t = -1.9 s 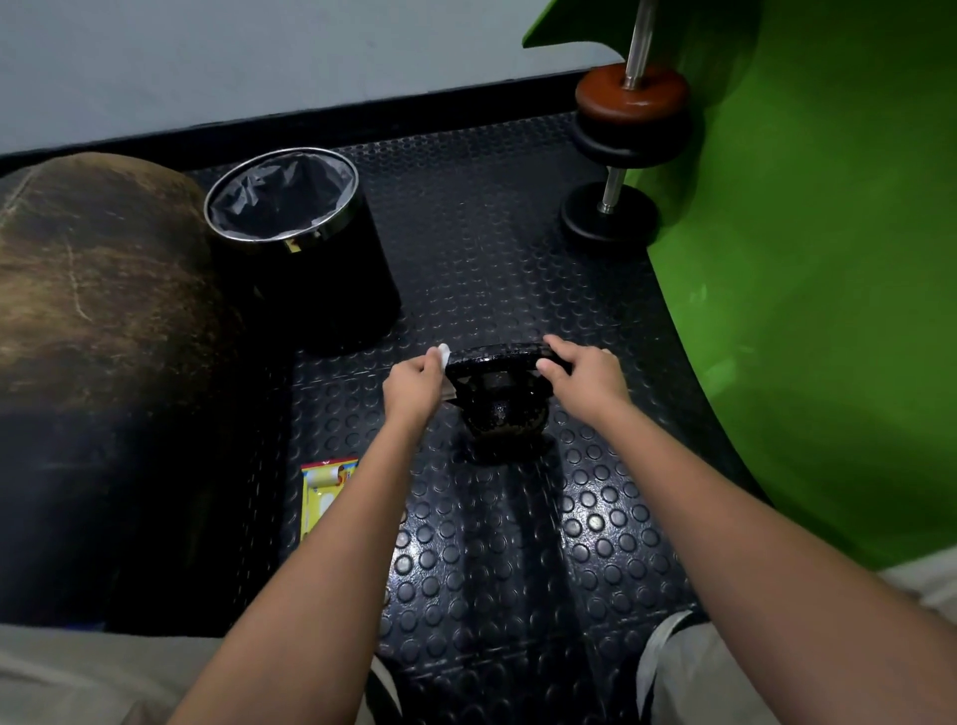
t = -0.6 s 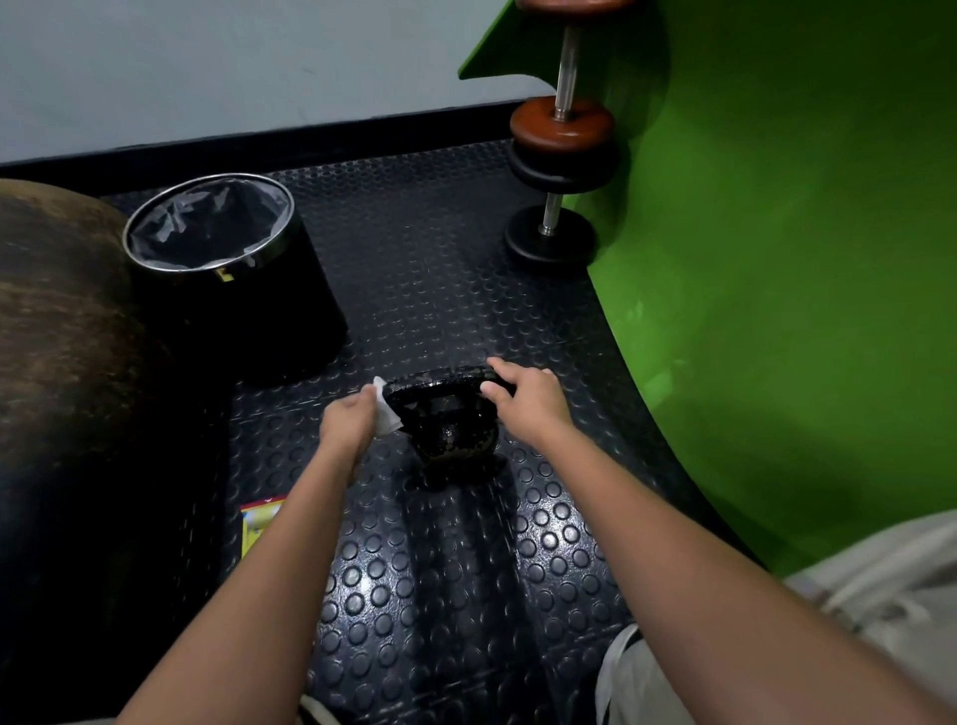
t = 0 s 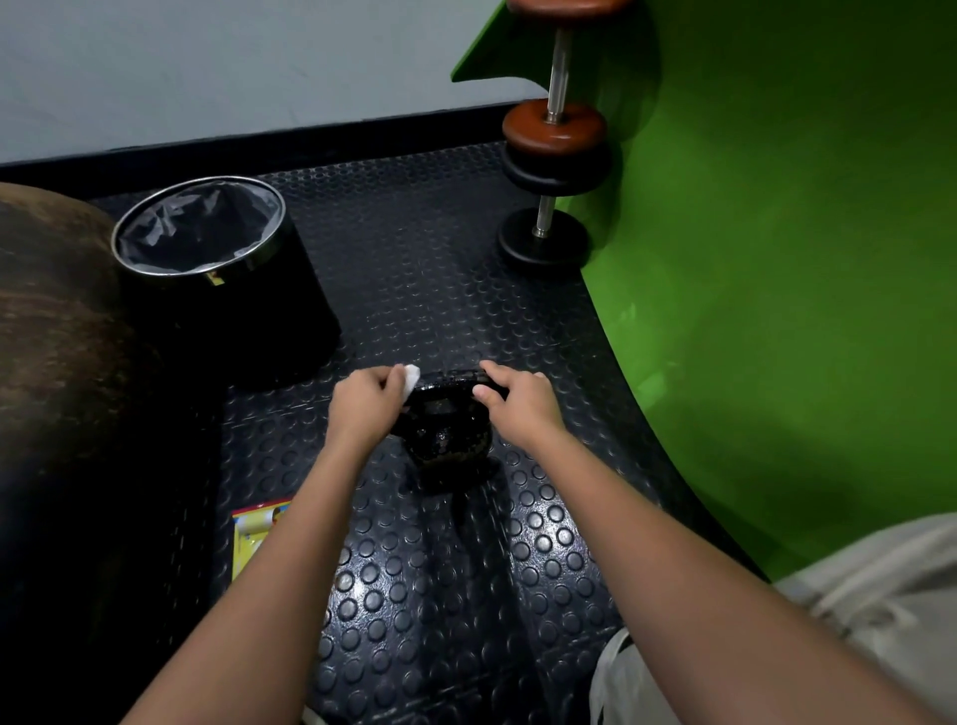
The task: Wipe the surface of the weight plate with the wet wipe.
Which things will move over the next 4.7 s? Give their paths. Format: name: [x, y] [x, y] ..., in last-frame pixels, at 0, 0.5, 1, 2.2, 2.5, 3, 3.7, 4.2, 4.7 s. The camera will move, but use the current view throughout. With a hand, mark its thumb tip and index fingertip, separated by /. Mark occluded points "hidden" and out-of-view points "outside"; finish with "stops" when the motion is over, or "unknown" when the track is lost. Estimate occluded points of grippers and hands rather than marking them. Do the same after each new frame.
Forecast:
white wet wipe: [410, 378] [408, 379] [384, 383] [409, 387] [412, 392] [414, 397] [425, 395] [415, 391] [415, 389]
left hand: [401, 364]/[406, 396] [395, 370]/[397, 404] [377, 374]/[368, 409] [402, 365]/[402, 392] [413, 360]/[400, 384] [421, 364]/[415, 389] [431, 366]/[424, 391] [404, 369]/[400, 398] [410, 364]/[399, 398]

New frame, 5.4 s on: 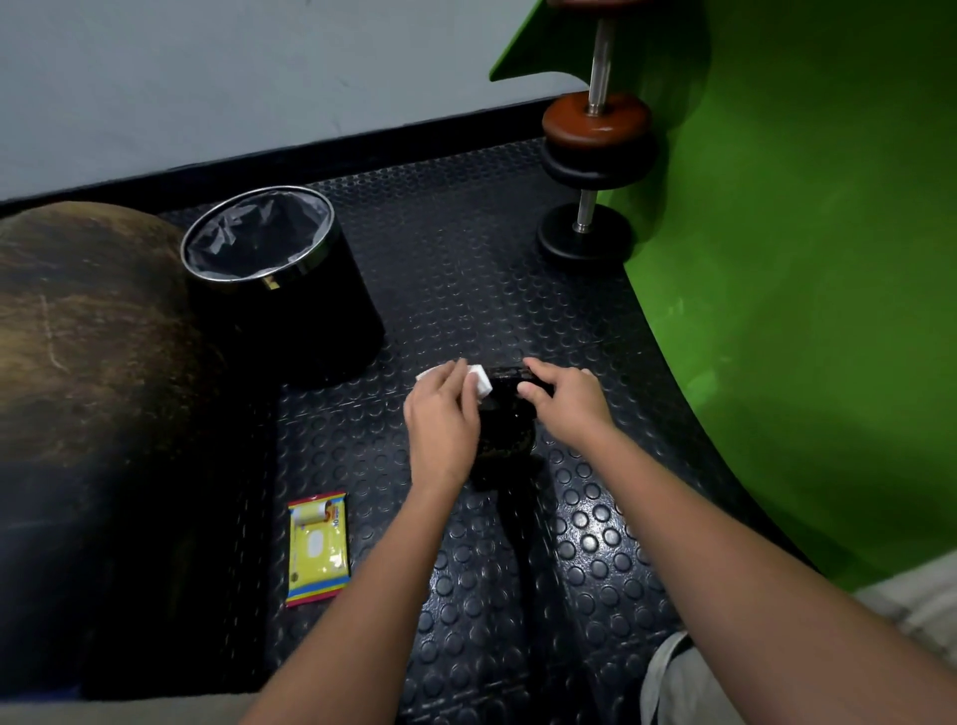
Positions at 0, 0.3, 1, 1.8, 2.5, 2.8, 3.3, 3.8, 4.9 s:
white wet wipe: [476, 380] [431, 390] [438, 389] [441, 387] [452, 387] [451, 384] [449, 385] [434, 390] [411, 396]
left hand: [471, 375]/[469, 365] [437, 391]/[432, 394] [434, 409]/[455, 410] [441, 401]/[459, 397] [455, 404]/[468, 399] [453, 397]/[469, 399] [457, 395]/[471, 397] [447, 404]/[457, 392] [432, 397]/[441, 406]

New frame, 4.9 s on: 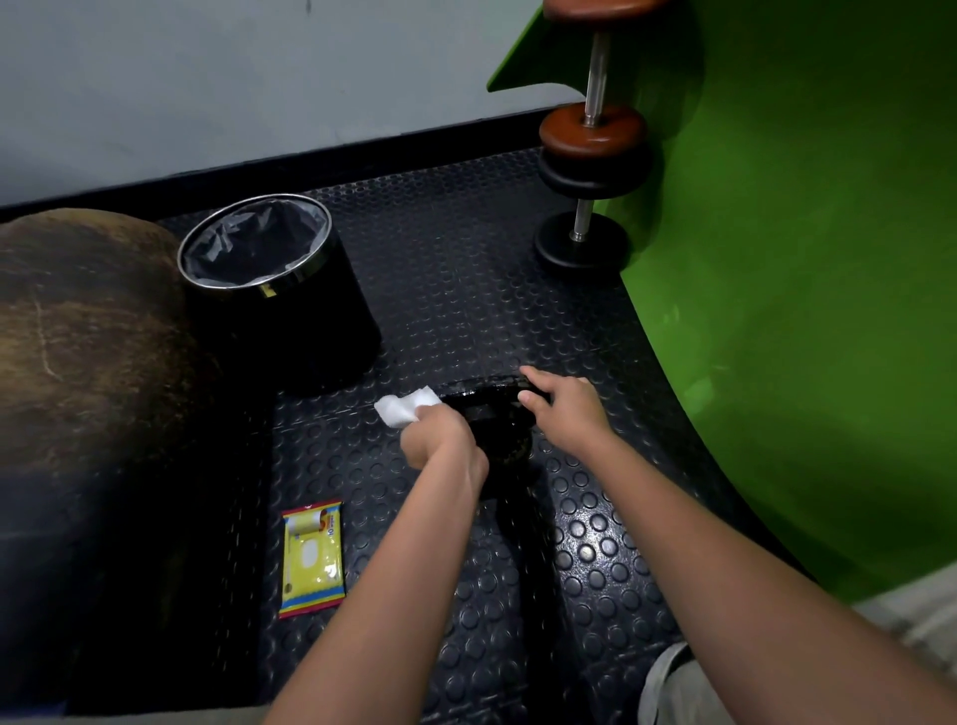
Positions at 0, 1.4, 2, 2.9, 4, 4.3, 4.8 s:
white wet wipe: [407, 405] [458, 397] [466, 394] [466, 389] [458, 390] [470, 395] [472, 387]
left hand: [428, 406]/[437, 415] [428, 380]/[432, 402] [445, 378]/[455, 398] [459, 366]/[454, 394] [436, 374]/[446, 404] [451, 385]/[457, 381] [452, 378]/[466, 401]

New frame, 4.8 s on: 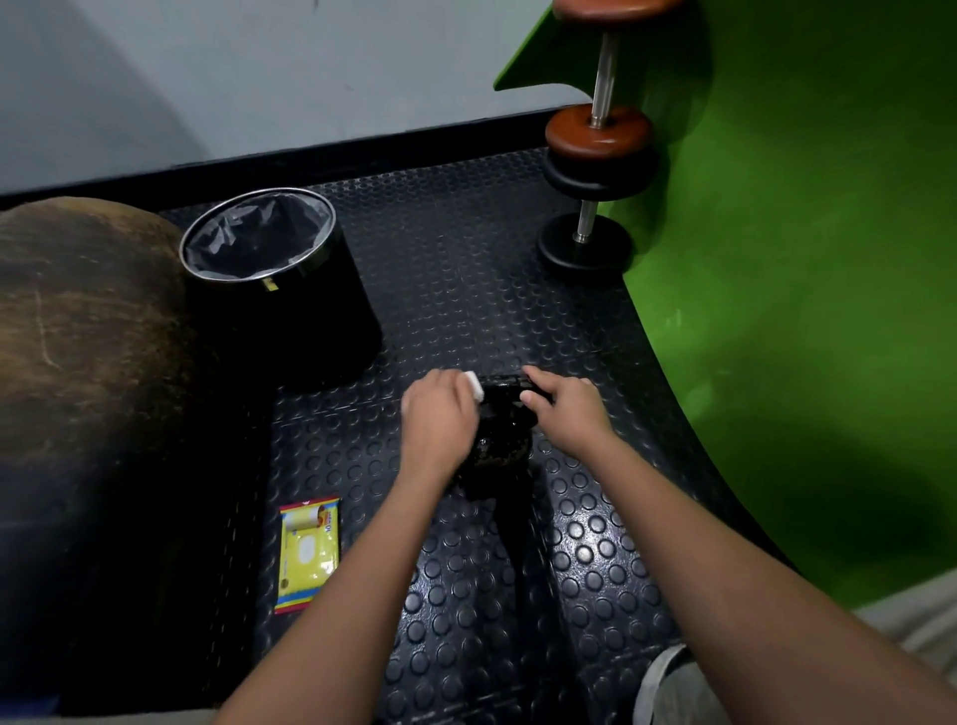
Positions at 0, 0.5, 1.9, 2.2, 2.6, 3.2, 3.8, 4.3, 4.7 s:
white wet wipe: [474, 386] [433, 394] [463, 389] [477, 382] [454, 394] [501, 383] [525, 389] [492, 386] [510, 388]
left hand: [454, 376]/[468, 400] [414, 380]/[433, 419] [446, 372]/[447, 403] [454, 367]/[456, 397] [436, 387]/[448, 389] [481, 375]/[484, 390] [495, 380]/[501, 362] [427, 382]/[440, 403] [428, 383]/[439, 393]
right hand: [525, 393]/[526, 367] [525, 394]/[527, 367] [526, 392]/[527, 366] [525, 394]/[526, 367] [526, 393]/[527, 367] [565, 391]/[566, 374] [585, 402]/[573, 390] [501, 386]/[500, 365] [527, 369]/[518, 384]

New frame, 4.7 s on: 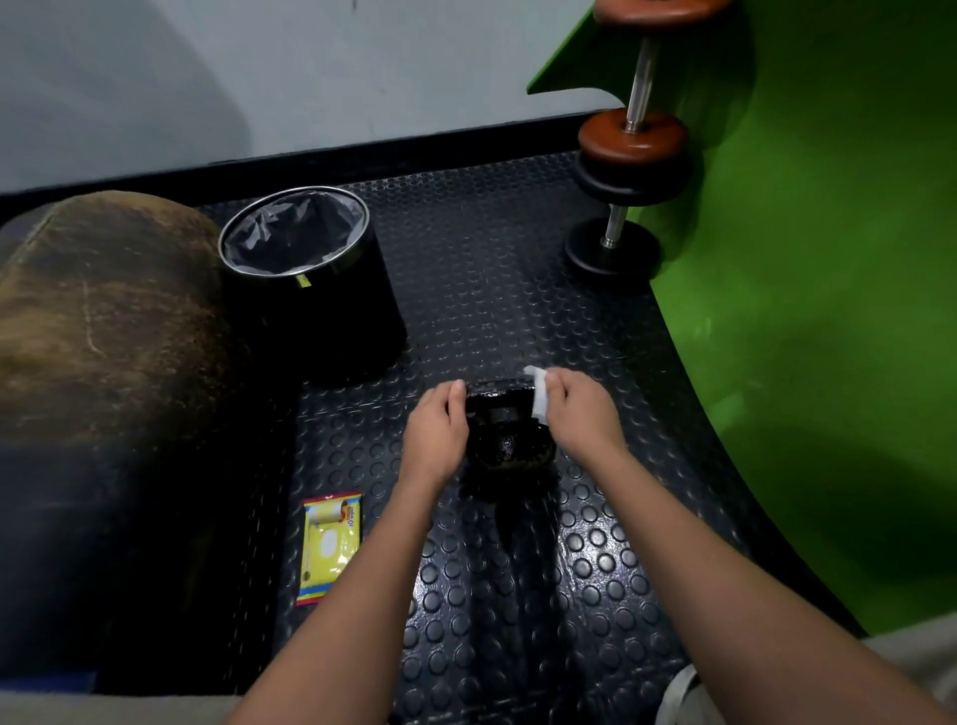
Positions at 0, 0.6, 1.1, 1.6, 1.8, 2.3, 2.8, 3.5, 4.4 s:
white wet wipe: [538, 392] [531, 392] [525, 391] [529, 389] [503, 389] [504, 391] [510, 390] [538, 389] [526, 393]
right hand: [557, 373]/[546, 388] [552, 376]/[539, 393] [549, 372]/[537, 394] [556, 370]/[544, 395] [523, 379]/[510, 377] [521, 378]/[512, 387] [524, 378]/[512, 370] [554, 373]/[536, 378] [554, 385]/[535, 375]

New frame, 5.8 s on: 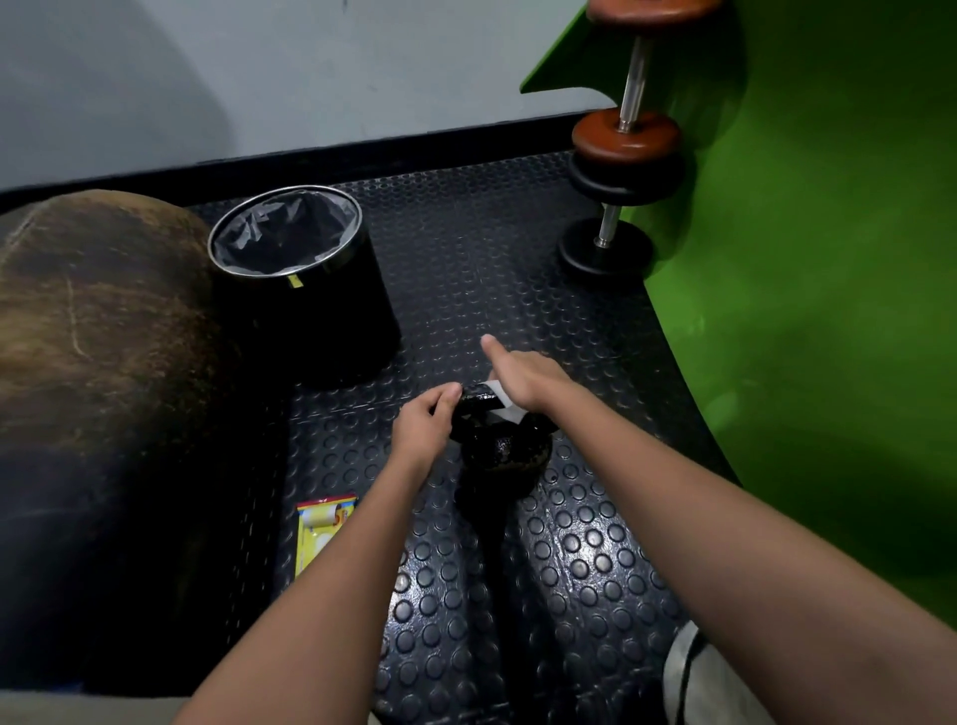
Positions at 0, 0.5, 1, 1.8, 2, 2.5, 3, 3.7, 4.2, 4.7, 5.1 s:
white wet wipe: [504, 401] [517, 410] [516, 403] [515, 391] [520, 406] [521, 388] [503, 386] [507, 380] [492, 383] [521, 384] [522, 391]
right hand: [490, 333]/[494, 373] [510, 350]/[515, 389] [513, 349]/[523, 404] [530, 357]/[532, 392] [538, 360]/[533, 386] [532, 361]/[540, 400] [518, 366]/[517, 401] [523, 366]/[519, 399] [510, 371]/[503, 393] [543, 365]/[536, 401] [539, 369]/[535, 400]

